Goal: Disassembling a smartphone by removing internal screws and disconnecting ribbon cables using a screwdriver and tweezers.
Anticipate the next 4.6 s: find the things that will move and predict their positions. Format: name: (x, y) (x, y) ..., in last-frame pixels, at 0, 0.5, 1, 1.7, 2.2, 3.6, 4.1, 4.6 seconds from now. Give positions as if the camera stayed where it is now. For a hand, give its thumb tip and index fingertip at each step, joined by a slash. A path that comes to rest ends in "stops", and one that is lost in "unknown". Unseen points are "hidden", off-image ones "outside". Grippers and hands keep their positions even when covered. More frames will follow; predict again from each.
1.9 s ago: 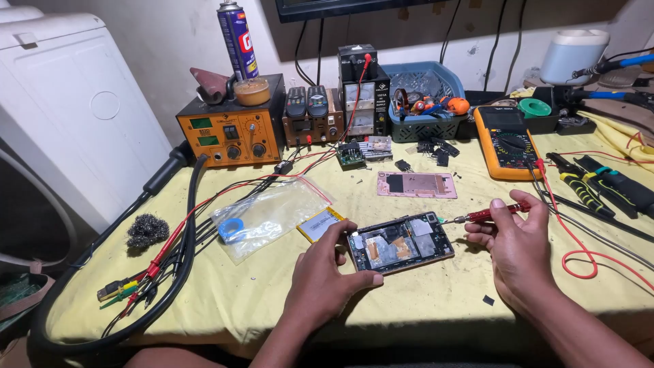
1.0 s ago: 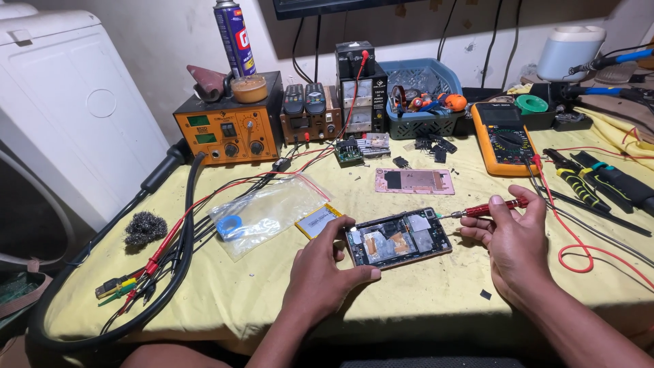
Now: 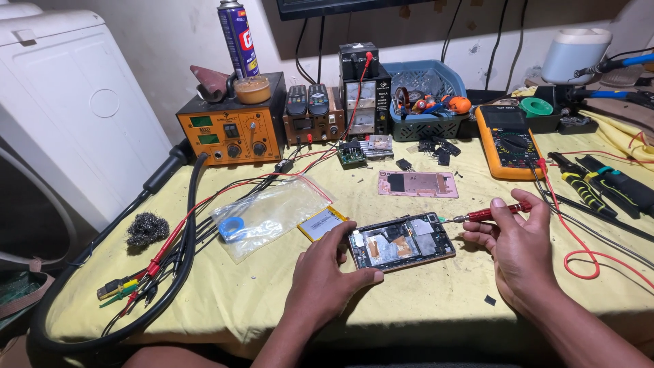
red precision screwdriver: (486, 214) (492, 212) (453, 195) (399, 202) (400, 202) (397, 203) (396, 203) (381, 203)
left hand: (381, 276)/(354, 226) (390, 262)/(366, 216) (391, 261)/(366, 219) (388, 262)/(363, 217) (388, 263)/(362, 217) (387, 267)/(337, 194) (389, 267)/(341, 193) (385, 265)/(347, 197)
right hand: (498, 201)/(512, 194) (479, 205)/(512, 193) (433, 199)/(464, 159) (389, 211)/(400, 161) (391, 212)/(401, 165) (389, 212)/(396, 163) (390, 212)/(397, 162) (369, 217)/(363, 167)

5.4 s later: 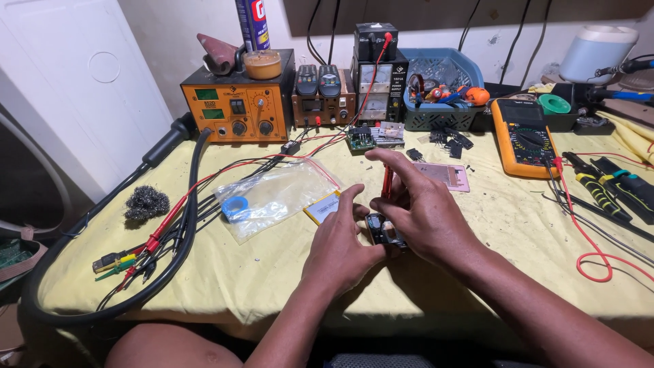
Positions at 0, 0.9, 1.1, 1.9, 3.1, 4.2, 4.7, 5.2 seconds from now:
left hand: (380, 256)/(359, 190) (386, 255)/(361, 192) (387, 255)/(362, 192) (394, 254)/(361, 194) (392, 254)/(362, 193) (393, 255)/(364, 195) (394, 254)/(364, 196) (386, 254)/(365, 194)
right hand: (378, 202)/(369, 149) (384, 198)/(369, 150) (382, 194)/(377, 149) (385, 197)/(377, 153) (384, 199)/(369, 155) (384, 203)/(379, 149) (395, 201)/(377, 147) (380, 202)/(372, 145)

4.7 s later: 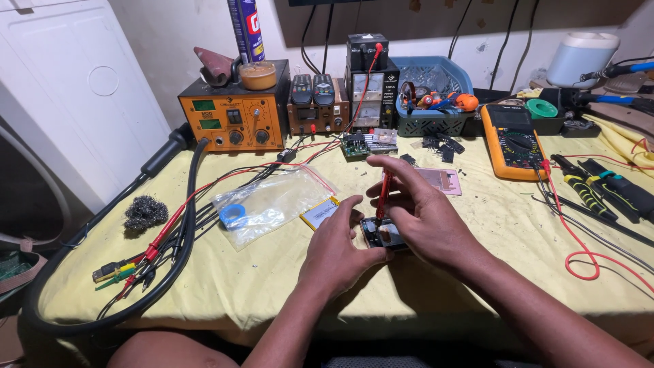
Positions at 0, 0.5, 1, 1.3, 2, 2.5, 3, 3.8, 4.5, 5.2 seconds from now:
red precision screwdriver: (382, 197) (382, 197) (391, 196) (404, 188) (423, 193) (503, 205) (499, 203) (496, 205) (493, 205) (426, 209)
opened smartphone body: (402, 232) (401, 232) (404, 233) (407, 231) (404, 232) (415, 231) stops
left hand: (389, 257)/(359, 202) (381, 257)/(360, 199) (387, 256)/(361, 203) (391, 246)/(370, 212) (377, 231)/(375, 229) (394, 180)/(390, 187) (404, 175)/(404, 179) (387, 250)/(363, 203) (388, 260)/(361, 200) (392, 263)/(368, 204)
right hand: (388, 205)/(369, 154) (374, 206)/(365, 152) (394, 204)/(379, 153) (407, 192)/(404, 142) (420, 197)/(433, 156) (503, 207)/(527, 185) (499, 203)/(524, 183) (495, 203)/(515, 181) (494, 203)/(518, 182) (423, 207)/(432, 167)

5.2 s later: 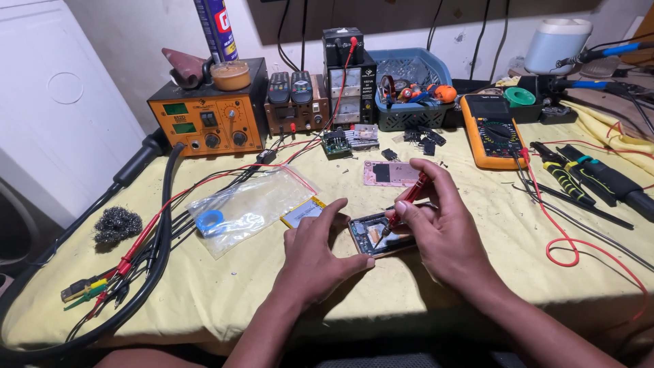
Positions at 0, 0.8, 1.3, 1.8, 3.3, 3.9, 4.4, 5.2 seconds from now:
red precision screwdriver: (404, 204) (396, 211) (373, 217) (371, 213) (382, 210) stops
left hand: (373, 262)/(347, 202) (373, 263)/(352, 207) (369, 261)/(353, 208) (370, 262)/(354, 210) stops
right hand: (400, 203)/(409, 162) (393, 209)/(398, 168) (358, 227)/(352, 191) (362, 225)/(351, 189) (364, 209)/(357, 181) (366, 212)/(355, 169) (381, 204)/(361, 164) (372, 218)/(361, 170)

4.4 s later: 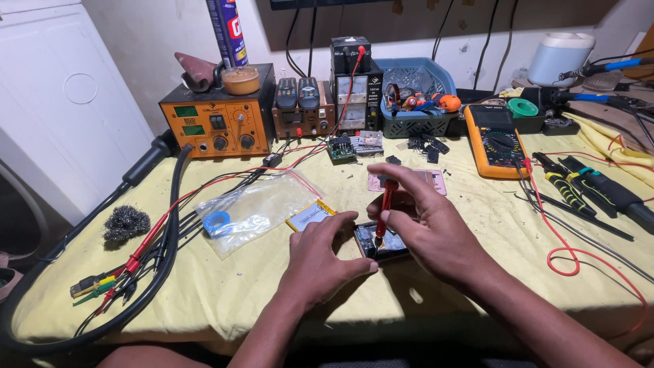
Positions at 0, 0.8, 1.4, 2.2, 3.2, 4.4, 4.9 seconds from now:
red precision screwdriver: (384, 213) (385, 216) (398, 203) (487, 207) (494, 212) (480, 215) (474, 207)
opened smartphone body: (399, 236) (400, 238) (400, 236) (407, 237) (407, 237) (415, 236) (438, 228)
left hand: (376, 267)/(360, 217) (376, 266)/(360, 218) (379, 260)/(370, 247) (364, 225)/(362, 229) (388, 170)/(391, 169) (389, 263)/(381, 227) (435, 261)/(445, 227)
right hand: (386, 209)/(367, 170) (378, 223)/(367, 176) (396, 206)/(399, 158) (485, 201)/(510, 183) (490, 204)/(511, 186) (460, 211)/(453, 211) (459, 203)/(440, 194)

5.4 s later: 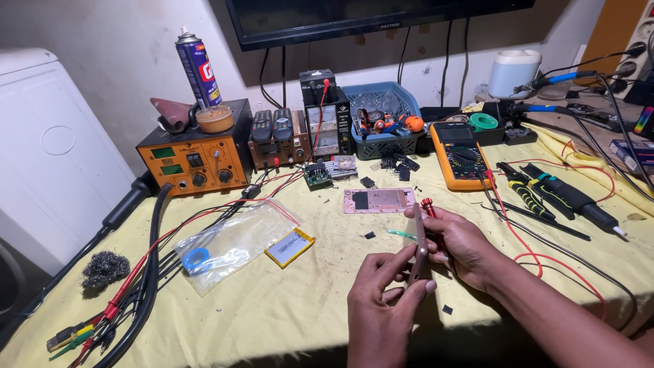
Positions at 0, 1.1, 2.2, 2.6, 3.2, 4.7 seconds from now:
red precision screwdriver: (432, 217) (431, 238) (435, 255) (433, 253) (429, 244) (438, 239)
opened smartphone body: (419, 243) (389, 229) (415, 218) (411, 208) (391, 212) (390, 230)
left hand: (432, 283)/(417, 243) (394, 230)/(394, 219) (443, 222)/(418, 203) (432, 211)/(416, 195) (396, 219)/(384, 198) (401, 266)/(362, 226)

